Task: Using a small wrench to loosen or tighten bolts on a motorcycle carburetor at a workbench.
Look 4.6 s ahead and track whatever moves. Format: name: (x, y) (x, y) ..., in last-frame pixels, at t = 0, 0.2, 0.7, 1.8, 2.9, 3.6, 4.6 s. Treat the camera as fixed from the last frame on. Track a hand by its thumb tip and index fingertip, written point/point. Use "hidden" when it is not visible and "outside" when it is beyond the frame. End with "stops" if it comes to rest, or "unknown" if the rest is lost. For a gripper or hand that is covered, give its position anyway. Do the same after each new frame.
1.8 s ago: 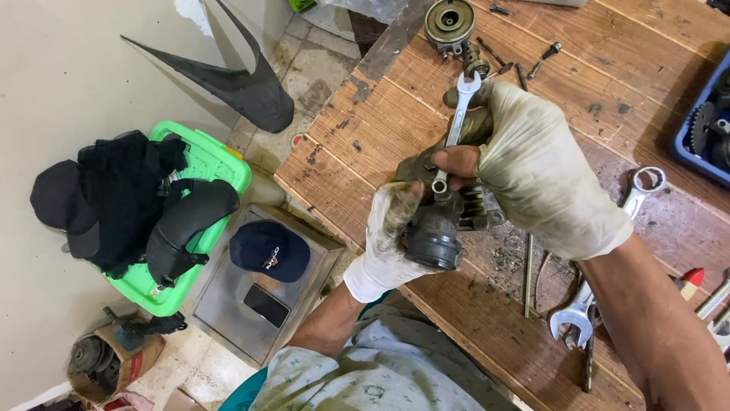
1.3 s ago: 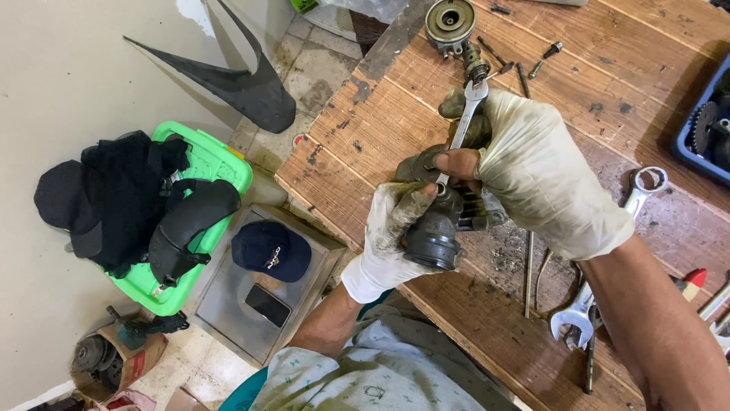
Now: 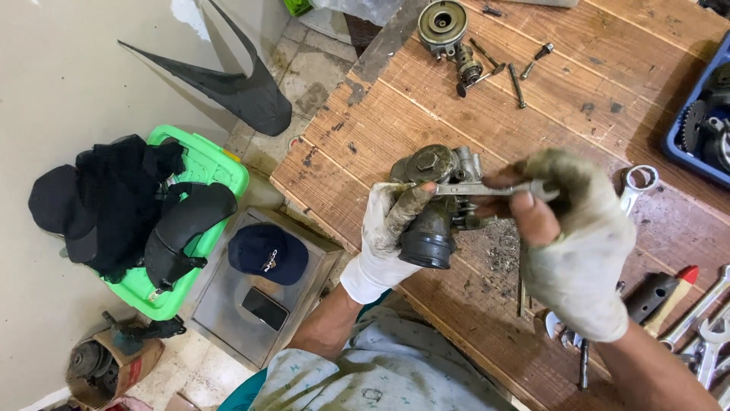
small silver combination wrench: (490, 191) (492, 189) (461, 147) (510, 153) (481, 208) (461, 143) (482, 151)
left hand: (444, 220)/(425, 187) (453, 246)/(415, 184) (449, 236)/(408, 188) (391, 182)/(427, 164) (455, 233)/(419, 185) (456, 228)/(424, 189) (443, 238)/(414, 194)
right hand: (529, 197)/(533, 165) (532, 186)/(533, 166) (484, 108)/(469, 90) (556, 125)/(541, 99) (507, 215)/(498, 197) (475, 106)/(456, 89) (506, 112)/(495, 98)

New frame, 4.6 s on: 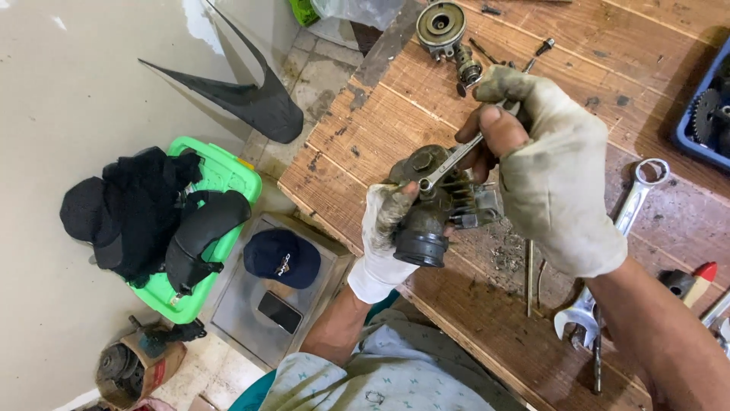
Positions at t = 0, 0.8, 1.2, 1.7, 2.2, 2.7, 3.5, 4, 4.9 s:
small silver combination wrench: (467, 147) (473, 206) (464, 149) (473, 159) (486, 157) (449, 142) (482, 158) (452, 145) (471, 165)
left hand: (440, 236)/(410, 193) (454, 230)/(417, 186) (439, 234)/(407, 192) (452, 225)/(419, 187) (424, 221)/(410, 179) (449, 225)/(412, 187) (428, 214)/(403, 184) (451, 224)/(412, 186) (450, 223)/(416, 188)
right hand: (487, 108)/(476, 95) (497, 209)/(477, 196) (489, 107)/(484, 86) (493, 129)/(478, 122) (525, 127)/(508, 108) (454, 102)/(441, 86) (521, 122)/(507, 102) (466, 108)/(449, 88) (492, 136)/(492, 129)

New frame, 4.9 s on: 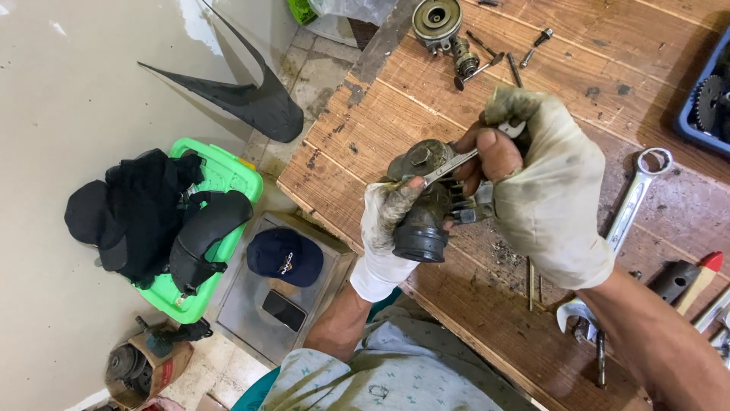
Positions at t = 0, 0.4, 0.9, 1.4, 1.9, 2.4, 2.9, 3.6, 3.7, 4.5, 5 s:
small silver combination wrench: (468, 156) (470, 168) (470, 172) (545, 160) hidden hidden hidden hidden hidden hidden hidden
finned metal engine part with black intake (carburetor): (429, 200) (427, 201) (428, 202) (437, 198) (436, 196) (440, 197) (446, 189) (442, 171) (435, 171) (452, 169) (461, 173)
left hand: (448, 217)/(413, 182) (449, 214)/(413, 183) (449, 218)/(413, 184) (423, 217)/(399, 178) (375, 239)/(387, 166) (430, 186)/(444, 140) (419, 203)/(396, 154) (440, 226)/(381, 147) (442, 222)/(381, 140) (464, 199)/(437, 123) (470, 199)/(451, 128)
right hand: (488, 127)/(488, 119) (495, 138)/(501, 130) (497, 146)/(503, 140) (589, 124)/(604, 78) (501, 231)/(505, 183) (480, 212)/(485, 189) (469, 166)/(465, 139) (459, 157)/(451, 155) (465, 164)/(457, 164) (517, 97)/(519, 100) (542, 98)/(545, 94)

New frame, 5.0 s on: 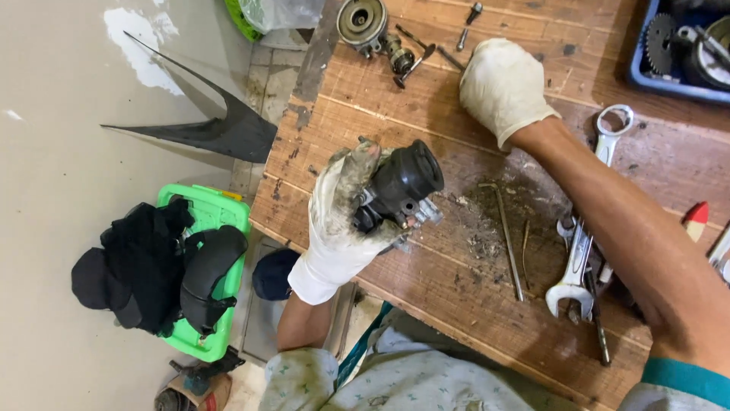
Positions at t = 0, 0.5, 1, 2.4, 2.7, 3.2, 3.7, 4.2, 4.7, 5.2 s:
small silver combination wrench: hidden hidden hidden hidden hidden hidden hidden hidden (470, 158) (514, 195)
finned metal engine part with black intake (carburetor): (395, 194) (400, 200) (396, 200) (386, 198) (386, 198) (382, 200) (383, 197) (388, 195) (384, 202) (380, 218)
long dark bolt: (452, 59) (534, 135) (444, 330) hidden hidden hidden hidden hidden hidden hidden
left hand: (413, 217)/(371, 153) (406, 218)/(369, 163) (393, 201)/(367, 162) (401, 210)/(366, 161) (402, 212)/(366, 161) (402, 210)/(362, 160) (400, 208)/(363, 160) (397, 213)/(351, 167) (401, 217)/(339, 160) (379, 201)/(345, 128)
right hand: (485, 77)/(488, 72) (552, 108)/(544, 104) (452, 243)/(458, 238) (432, 226)/(414, 236) (432, 225)/(387, 206) (429, 223)/(376, 191) (433, 217)/(393, 195) (447, 214)/(405, 193) (454, 180)/(450, 154) (509, 174)/(515, 166)

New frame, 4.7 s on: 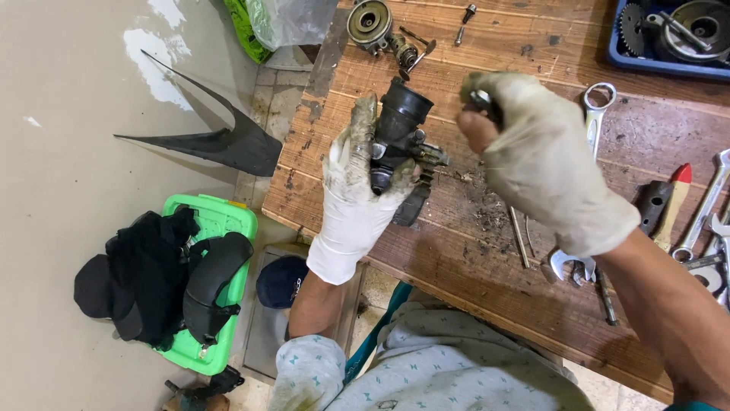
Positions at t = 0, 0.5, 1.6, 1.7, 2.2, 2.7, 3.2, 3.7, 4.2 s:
small silver combination wrench: (480, 99) (524, 113) (465, 110) (472, 120) (470, 156) (458, 125) (451, 126) (467, 139) (453, 123)
left hand: (417, 168)/(363, 109) (400, 139)/(370, 72) (426, 123)/(405, 70) (426, 123)/(404, 69) (404, 119)/(397, 70) (406, 125)/(392, 68) (421, 126)/(397, 66) (403, 119)/(395, 68) (422, 131)/(397, 68)
right hand: (468, 119)/(462, 100) (519, 92)/(522, 87) (472, 97)/(486, 93) (475, 116)/(478, 97) (479, 173)/(466, 168) (466, 120)/(468, 123) (460, 127)/(458, 129) (484, 144)/(463, 151) (467, 110)/(507, 124)

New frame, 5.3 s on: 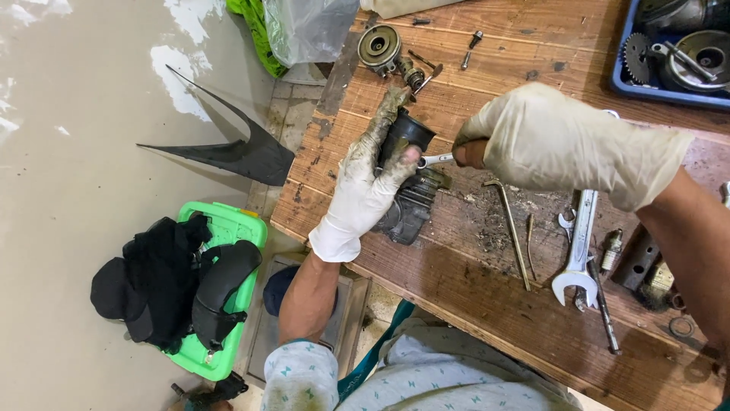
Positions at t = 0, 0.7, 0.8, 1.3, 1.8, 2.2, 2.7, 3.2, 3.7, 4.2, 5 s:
small silver combination wrench: (448, 158) (441, 175) (438, 181) (462, 158) (443, 162) (438, 202) (453, 170) (436, 164) (456, 168) (432, 165) (450, 161)
left hand: (414, 151)/(400, 96) (421, 152)/(403, 96) (419, 151)/(400, 97) (401, 145)/(399, 103) (413, 156)/(406, 110) (423, 157)/(413, 101) (409, 152)/(406, 108) (423, 162)/(411, 101) (410, 149)/(410, 101) (416, 159)/(405, 105) (407, 153)/(404, 107)
right hand: (463, 155)/(505, 156) (454, 186)/(453, 199) (439, 196)/(458, 219) (478, 171)/(464, 168) (459, 153)/(476, 154) (437, 204)/(438, 234) (461, 172)/(461, 175) (453, 156)/(465, 168) (477, 165)/(473, 189) (453, 154)/(473, 158) (458, 166)/(454, 166)

